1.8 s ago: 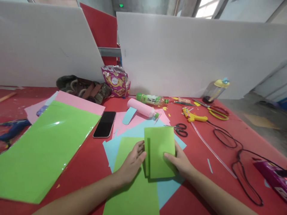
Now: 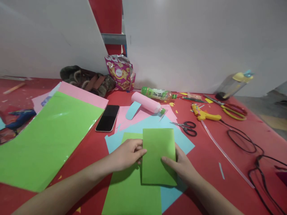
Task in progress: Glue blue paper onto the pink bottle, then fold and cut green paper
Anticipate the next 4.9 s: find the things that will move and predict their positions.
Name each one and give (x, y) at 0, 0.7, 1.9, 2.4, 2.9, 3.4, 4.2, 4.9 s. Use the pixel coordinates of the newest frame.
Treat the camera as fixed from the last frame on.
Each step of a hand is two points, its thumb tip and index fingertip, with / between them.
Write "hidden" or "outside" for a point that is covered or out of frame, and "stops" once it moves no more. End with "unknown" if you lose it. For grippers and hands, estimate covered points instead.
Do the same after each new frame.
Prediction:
small green paper sheet: (159, 156) (159, 157) (158, 154) (157, 158) (157, 166) (156, 170) (165, 153) (153, 149)
left hand: (147, 150)/(141, 154) (148, 148)/(140, 156) (145, 146)/(140, 155) (144, 144)/(137, 152) (146, 149)/(136, 156) (146, 151)/(136, 157) unknown
right hand: (162, 155)/(161, 141) (162, 155)/(161, 141) (162, 153)/(160, 146) (164, 149)/(164, 148) (167, 147)/(169, 151) (171, 144)/(173, 150) (173, 150)/(167, 152) (165, 151)/(163, 152)

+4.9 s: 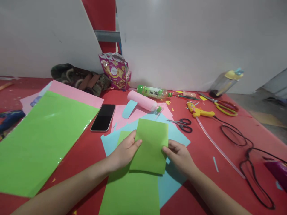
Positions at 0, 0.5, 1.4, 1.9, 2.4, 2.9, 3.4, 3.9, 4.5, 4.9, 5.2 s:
small green paper sheet: (150, 146) (152, 152) (155, 159) (151, 167) (150, 163) (152, 164) (149, 163) (147, 163) (150, 150) (151, 155) (149, 163)
left hand: (144, 139)/(147, 132) (145, 142)/(149, 134) (147, 149)/(151, 140) (147, 145)/(151, 149) (144, 143)/(147, 148) (148, 145)/(140, 151) (147, 147)/(144, 151) (144, 144)/(138, 148) (141, 137)/(135, 143) (139, 135)/(139, 136) (135, 138)/(134, 143)
right hand: (161, 147)/(160, 149) (165, 144)/(166, 151) (170, 140)/(178, 150) (163, 146)/(165, 149) (174, 136)/(168, 143) (164, 141)/(167, 150) (155, 144)/(156, 144) (159, 137)/(165, 142) (158, 130)/(159, 136) (143, 134)/(142, 137) (145, 139)/(145, 142)

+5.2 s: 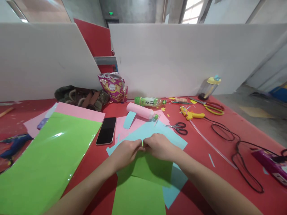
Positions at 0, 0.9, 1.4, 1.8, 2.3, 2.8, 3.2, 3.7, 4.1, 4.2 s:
small green paper sheet: (153, 166) (154, 165) (153, 163) (150, 157) (149, 161) (150, 163) (149, 164) (148, 159) (148, 154) (148, 155)
left hand: (138, 145)/(138, 150) (142, 145)/(141, 151) (141, 144)/(139, 150) (138, 143)/(138, 145) (138, 147)/(141, 151) (141, 149)/(143, 156) (148, 152)/(144, 160) (140, 144)/(138, 151) (132, 135)/(134, 137) (135, 137)/(136, 138)
right hand: (147, 145)/(147, 147) (149, 145)/(148, 146) (153, 145)/(152, 148) (155, 142)/(155, 144) (152, 144)/(153, 147) (155, 147)/(153, 148) (152, 154)/(151, 157) (158, 143)/(157, 147) (163, 140)/(160, 142) (162, 141)/(159, 144)

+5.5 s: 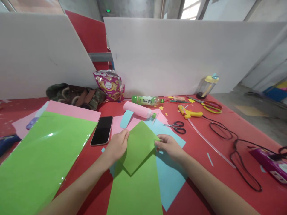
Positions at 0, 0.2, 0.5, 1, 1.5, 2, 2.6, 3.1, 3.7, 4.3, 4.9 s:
small green paper sheet: (140, 147) (141, 149) (147, 150) (148, 152) (147, 155) (149, 160) (150, 160) (150, 160) (150, 157) (156, 157) (154, 145)
left hand: (128, 132)/(129, 139) (132, 136)/(134, 131) (149, 164)/(143, 131) (136, 142)/(136, 127) (127, 144)/(125, 136) (143, 154)/(143, 142) (146, 156)/(142, 147) (148, 158)/(142, 147) (144, 151)/(141, 141) unknown
right hand: (153, 143)/(153, 141) (154, 144)/(153, 143) (156, 145)/(156, 141) (161, 146)/(155, 140) (163, 135)/(166, 137) (161, 135)/(161, 132) (164, 135)/(162, 131) (164, 137)/(160, 133) (164, 137)/(162, 131) (165, 139)/(162, 131) (164, 141)/(162, 133)

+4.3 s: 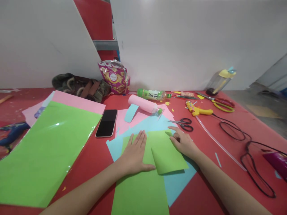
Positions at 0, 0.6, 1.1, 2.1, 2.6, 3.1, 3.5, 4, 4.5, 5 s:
small green paper sheet: (161, 153) (160, 141) (161, 142) (161, 138) (163, 132) (161, 146) (152, 140) (151, 143) (154, 144) (156, 144)
right hand: (172, 136)/(168, 128) (170, 138)/(168, 130) (171, 140)/(168, 134) (179, 140)/(174, 140) (181, 135)/(175, 131) (181, 134)/(176, 126) (171, 144)/(163, 135) (157, 147)/(154, 134) (153, 142)/(153, 135) (156, 142)/(155, 134)

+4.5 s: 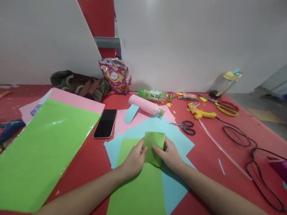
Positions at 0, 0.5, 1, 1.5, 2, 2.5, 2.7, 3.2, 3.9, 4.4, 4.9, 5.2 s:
small green paper sheet: (154, 148) (156, 148) (157, 149) (156, 149) (157, 149) (157, 149) (157, 149) (156, 149) (156, 151) (157, 155) (155, 152) (153, 145)
left hand: (150, 145)/(153, 137) (152, 147)/(150, 151) (150, 146)/(145, 155) (150, 148)/(145, 155) (149, 145)/(149, 152) (151, 145)/(150, 153) (150, 146)/(149, 153) (149, 147)/(147, 155) (148, 147)/(143, 157) (150, 150)/(143, 158) (145, 139)/(144, 148) (144, 141)/(148, 138)
right hand: (153, 145)/(153, 138) (156, 145)/(156, 137) (157, 145)/(156, 137) (157, 145)/(156, 138) (157, 145)/(157, 138) (157, 145)/(157, 138) (158, 145)/(157, 138) (157, 145)/(156, 138) (159, 141)/(163, 143) (165, 136)/(164, 142) (165, 142)/(157, 143) (158, 149)/(159, 156)

